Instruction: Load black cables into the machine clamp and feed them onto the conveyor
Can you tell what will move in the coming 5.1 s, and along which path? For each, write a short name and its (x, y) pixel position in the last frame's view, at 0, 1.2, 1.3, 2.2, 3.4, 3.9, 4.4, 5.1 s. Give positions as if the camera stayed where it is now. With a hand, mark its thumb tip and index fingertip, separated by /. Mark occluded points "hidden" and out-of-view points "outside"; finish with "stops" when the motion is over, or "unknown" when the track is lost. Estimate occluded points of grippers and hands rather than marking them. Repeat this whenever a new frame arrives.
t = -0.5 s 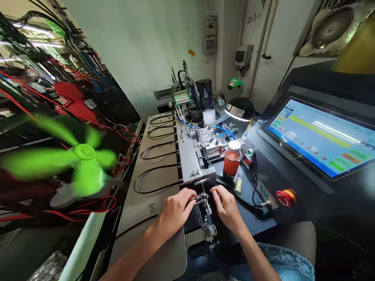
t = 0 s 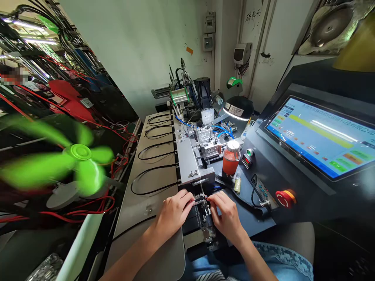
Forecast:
black cable: (129, 229) (153, 199) (153, 199) (124, 203) (127, 219) (126, 220) (123, 220) (119, 216)
right hand: (213, 203)/(207, 204) (232, 210)/(230, 220) (231, 206)/(229, 215) (220, 210)/(219, 219) (221, 201)/(218, 208) (216, 197)/(215, 205) (206, 193)/(209, 202) (211, 192)/(210, 201)

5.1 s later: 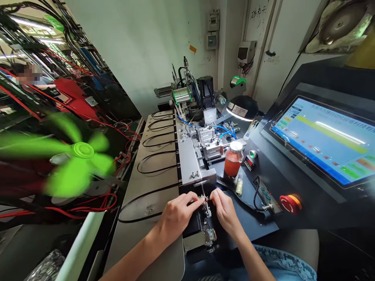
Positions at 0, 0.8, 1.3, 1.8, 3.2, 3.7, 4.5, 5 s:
black cable: (119, 217) (104, 230) (126, 191) stops
black cable: hidden hidden hidden hidden (128, 240) (127, 240) (128, 228) (122, 229)
left hand: (195, 202)/(203, 200) (184, 202)/(186, 200) (108, 219)/(103, 218) unknown
right hand: (212, 194)/(211, 202) (230, 204)/(230, 195) unknown

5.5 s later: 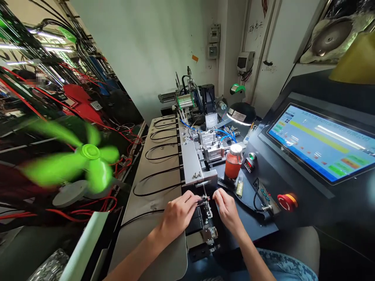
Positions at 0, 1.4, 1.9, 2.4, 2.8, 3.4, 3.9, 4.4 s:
black cable: (130, 221) (145, 199) (144, 201) (142, 203) (139, 216) (138, 210) (135, 215) (134, 214)
right hand: (214, 193)/(213, 201) (236, 214)/(231, 220) (224, 211)/(223, 220) (225, 212)/(225, 223) (219, 209)/(216, 211) (212, 206)/(214, 217) (214, 201)/(216, 212) (217, 199)/(217, 210)

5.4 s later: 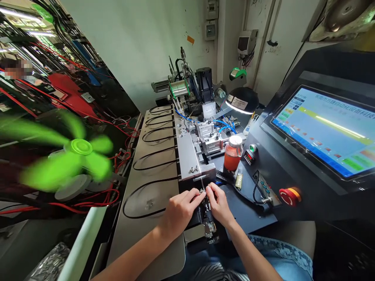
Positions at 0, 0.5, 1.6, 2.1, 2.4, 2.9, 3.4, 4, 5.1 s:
black cable: (124, 209) (123, 208) (121, 208) (130, 183) stops
black cable: hidden hidden hidden hidden hidden hidden (136, 245) (126, 246) (127, 231)
left hand: (197, 198)/(205, 194) (197, 197)/(205, 194) (190, 200)/(191, 203) (110, 207)/(105, 208) (107, 210)/(103, 214) (187, 191)/(187, 196) (206, 203)/(206, 209) (206, 203)/(206, 208) (198, 192)/(199, 200)
right hand: (207, 187)/(210, 198) (211, 187)/(212, 198) (224, 204)/(220, 198) unknown

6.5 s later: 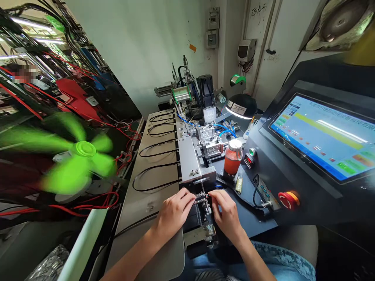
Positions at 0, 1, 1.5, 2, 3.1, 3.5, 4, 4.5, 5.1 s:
black cable: (128, 227) (147, 201) hidden hidden (134, 219) (129, 215) stops
left hand: (192, 199)/(195, 200) (152, 202)/(154, 207) unknown
right hand: (214, 200)/(207, 199) (237, 212)/(232, 213) (233, 207)/(226, 209) (224, 210)/(222, 218) (213, 205)/(210, 211) (217, 199)/(215, 206) (219, 198)/(218, 206) (217, 196)/(217, 205) (209, 191)/(209, 200)

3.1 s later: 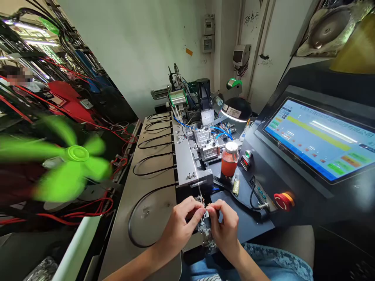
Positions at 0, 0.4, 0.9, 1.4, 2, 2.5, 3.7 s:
black cable: (129, 226) (123, 222) (123, 221) (123, 220) (123, 220) (123, 220) (116, 219)
left hand: (205, 209)/(205, 216) (195, 198)/(197, 208) (195, 198)/(196, 208) (196, 198)/(197, 207) (196, 198)/(197, 206) (196, 198)/(197, 206) (191, 203)/(195, 204)
right hand: (210, 208)/(207, 215) (215, 202)/(213, 210) (216, 201)/(216, 210) (215, 199)/(214, 208) (206, 195)/(207, 204) (209, 197)/(204, 201) (210, 200)/(203, 200)

